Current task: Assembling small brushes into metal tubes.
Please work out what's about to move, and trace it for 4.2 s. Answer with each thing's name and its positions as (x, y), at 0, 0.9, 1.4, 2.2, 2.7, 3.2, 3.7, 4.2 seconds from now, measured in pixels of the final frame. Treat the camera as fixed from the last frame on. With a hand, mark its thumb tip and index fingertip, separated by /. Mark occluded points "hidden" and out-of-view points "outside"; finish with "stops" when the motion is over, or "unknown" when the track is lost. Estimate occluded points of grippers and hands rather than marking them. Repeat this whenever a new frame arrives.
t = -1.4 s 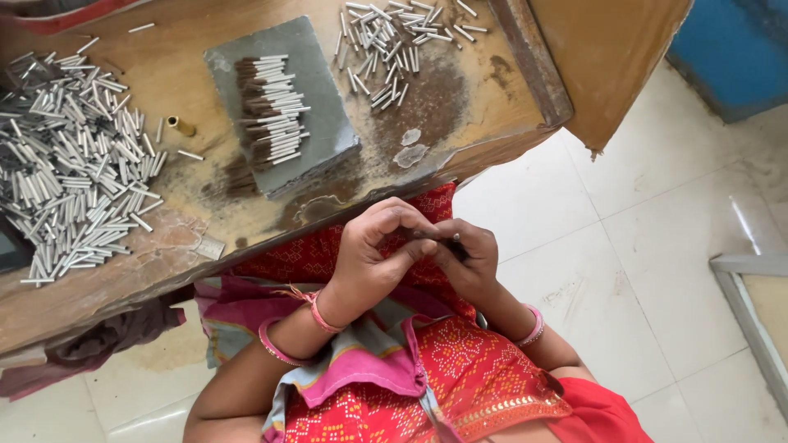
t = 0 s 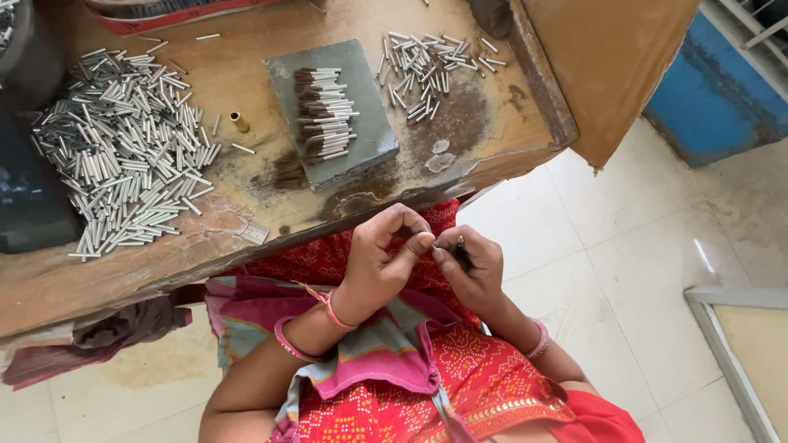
bundle of dark brown bristles: (461, 255) (466, 242) (477, 247) (461, 249) (449, 253) (448, 248) (448, 249) (455, 257)
small silver metal tube: (433, 245) (445, 233) (459, 238) (435, 241) (421, 241) (420, 238) (425, 243) (440, 244)
left hand: (428, 236)/(422, 236) (444, 228)/(437, 227) (455, 237)/(458, 230) (429, 233)/(422, 231) (413, 235)/(404, 233) (411, 232)/(402, 228) (416, 232)/(405, 226) (437, 237)/(429, 223)
right hand: (440, 248)/(442, 248) (448, 241)/(449, 238) (458, 245)/(458, 243) (439, 244)/(442, 242) (429, 247)/(432, 245) (427, 244)/(430, 237) (428, 246)/(431, 239) (437, 255)/(440, 244)

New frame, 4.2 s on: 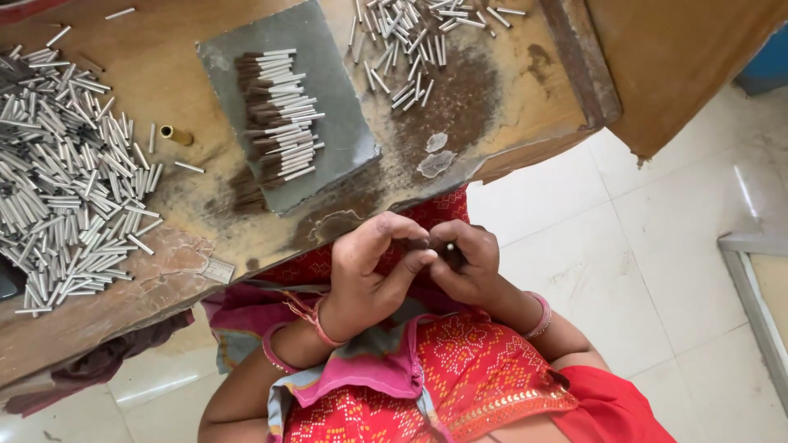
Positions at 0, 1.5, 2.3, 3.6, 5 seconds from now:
bundle of dark brown bristles: (452, 256) (452, 259) (457, 104) (504, 111) (497, 143)
small silver metal tube: (433, 250) (425, 253) (321, 115) hidden hidden
small silver metal tube: hidden hidden (424, 82) (456, 101) (461, 120)
left hand: (429, 251)/(419, 237) (416, 255)/(407, 250) (333, 114)/(315, 95) (447, 82)/(441, 89) (450, 125)/(454, 114)
right hand: (431, 253)/(435, 241) (425, 250)/(431, 246) (440, 99)/(453, 83) (461, 104)/(469, 85) (455, 129)/(465, 118)

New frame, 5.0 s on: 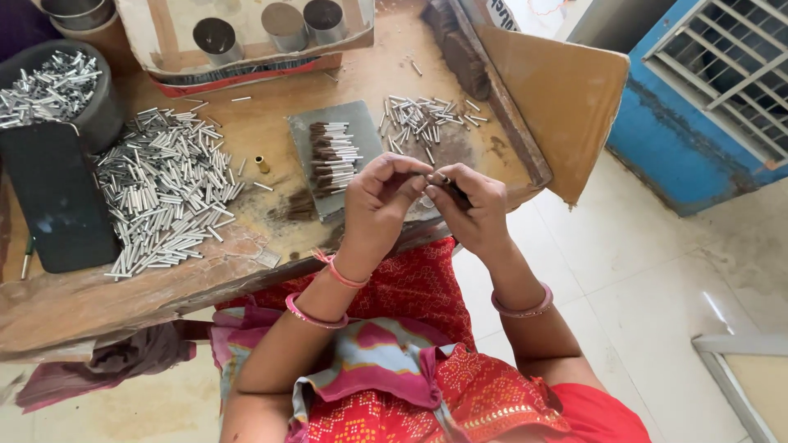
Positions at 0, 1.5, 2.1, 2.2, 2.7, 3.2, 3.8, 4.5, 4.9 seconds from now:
bundle of dark brown bristles: (454, 193) (412, 193) (427, 201) (446, 203) (430, 236) (425, 240) (433, 258) (437, 284) (428, 296)
small silver metal tube: (430, 178) (349, 186) hidden hidden hidden hidden hidden hidden hidden
small silver metal tube: hidden (391, 182) (404, 183) (422, 200) (404, 219) (406, 225) (396, 237) (411, 270) (403, 287)
left hand: (423, 181)/(424, 172) (341, 162)/(342, 155) (389, 194)/(388, 190) (409, 211)/(403, 201) (391, 206)/(392, 208) (396, 218)/(393, 219) (384, 227)/(379, 224) (398, 264)/(401, 261) (396, 282)/(394, 278)
right hand: (427, 186)/(433, 179) (409, 193)/(403, 180) (416, 199)/(422, 187) (427, 204)/(432, 192) (427, 228)/(411, 207) (415, 237)/(406, 203) (412, 247)/(408, 229) (417, 273)/(421, 270) (406, 290)/(409, 286)

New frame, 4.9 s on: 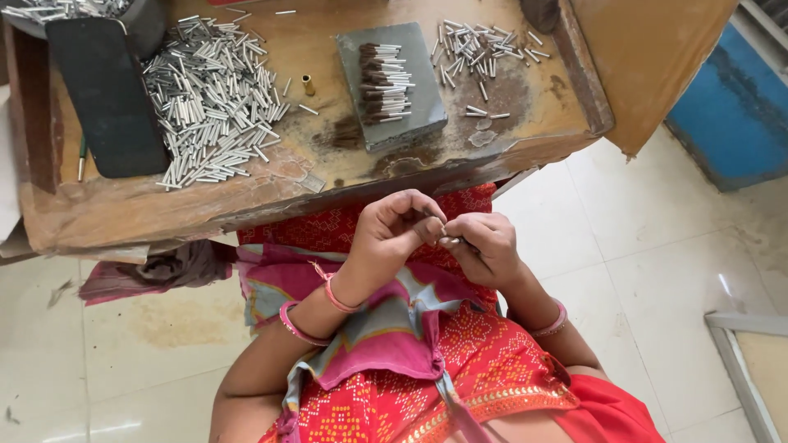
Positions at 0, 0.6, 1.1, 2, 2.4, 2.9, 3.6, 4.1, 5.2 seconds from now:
bundle of dark brown bristles: (468, 244) (456, 236) (491, 123) (459, 170) (457, 200) (471, 218) (479, 197) (468, 146) (468, 205)
small silver metal tube: (443, 231) (429, 221) (395, 115) hidden hidden hidden hidden hidden hidden
small silver metal tube: (475, 114) (475, 114) (471, 115) (442, 149) (439, 190) (448, 207) (452, 198) (398, 115) hidden
small silver metal tube: hidden hidden hidden hidden hidden hidden hidden (456, 129) (449, 185)
left hand: (437, 225)/(436, 220) (427, 212)/(418, 211) (396, 120)/(384, 103) (428, 135)/(424, 131) (435, 181)/(432, 176) (437, 209)/(444, 201) (442, 202)/(442, 194) (394, 113)/(393, 98) (440, 174)/(433, 173)
right hand: (445, 235)/(449, 231) (434, 224)/(434, 221) (484, 117)/(487, 109) (458, 157)/(444, 130) (443, 189)/(439, 152) (447, 209)/(450, 202) (466, 192)/(462, 195) (457, 142)/(469, 139) (454, 192)/(456, 151)

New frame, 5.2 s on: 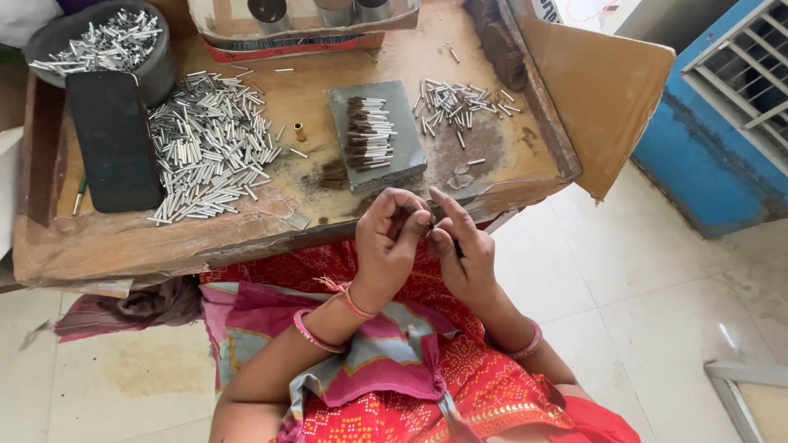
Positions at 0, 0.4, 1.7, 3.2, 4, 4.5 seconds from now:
bundle of dark brown bristles: (451, 240) (449, 248) (426, 262) (427, 272) (434, 269) (440, 270)
small silver metal tube: (432, 221) (429, 228) (437, 232) (454, 238) hidden hidden
left hand: (424, 211)/(417, 211) (420, 214)/(416, 211) (434, 221)/(429, 222) (451, 229)/(446, 227) stops
right hand: (437, 228)/(437, 191) (438, 236)/(431, 214) (417, 262)/(413, 244) (413, 274)/(412, 259) (421, 270)/(415, 268) (426, 268)/(419, 259)

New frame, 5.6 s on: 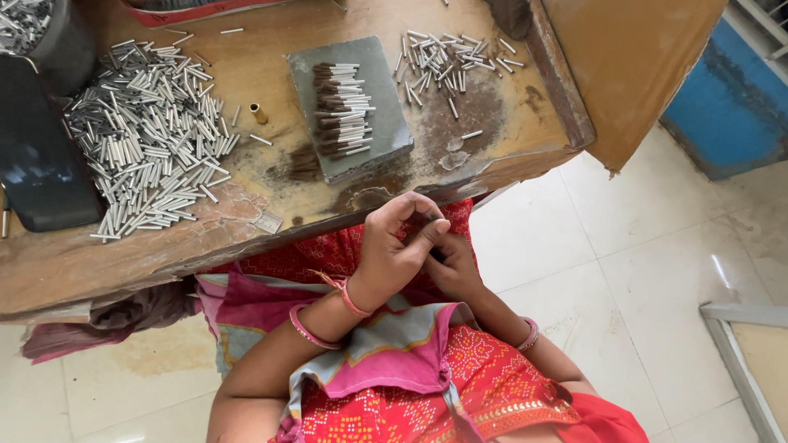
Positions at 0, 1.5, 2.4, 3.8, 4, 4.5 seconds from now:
bundle of dark brown bristles: (436, 253) (456, 241) (455, 232) (508, 172) (490, 139) (481, 157)
small silver metal tube: hidden hidden (430, 213) (420, 201) (378, 143) hidden
small silver metal tube: (472, 134) (472, 134) (472, 134) (472, 134) (473, 122) (452, 161)
left hand: (443, 223)/(434, 218) (451, 227)/(444, 220) (425, 212)/(418, 208) (410, 207)/(411, 199) (365, 151)/(366, 146) (427, 182)/(434, 171)
right hand: (420, 250)/(414, 244) (433, 228)/(432, 210) (434, 216)/(431, 213) (486, 152)/(487, 152) (481, 133)/(480, 120) (460, 164)/(462, 159)

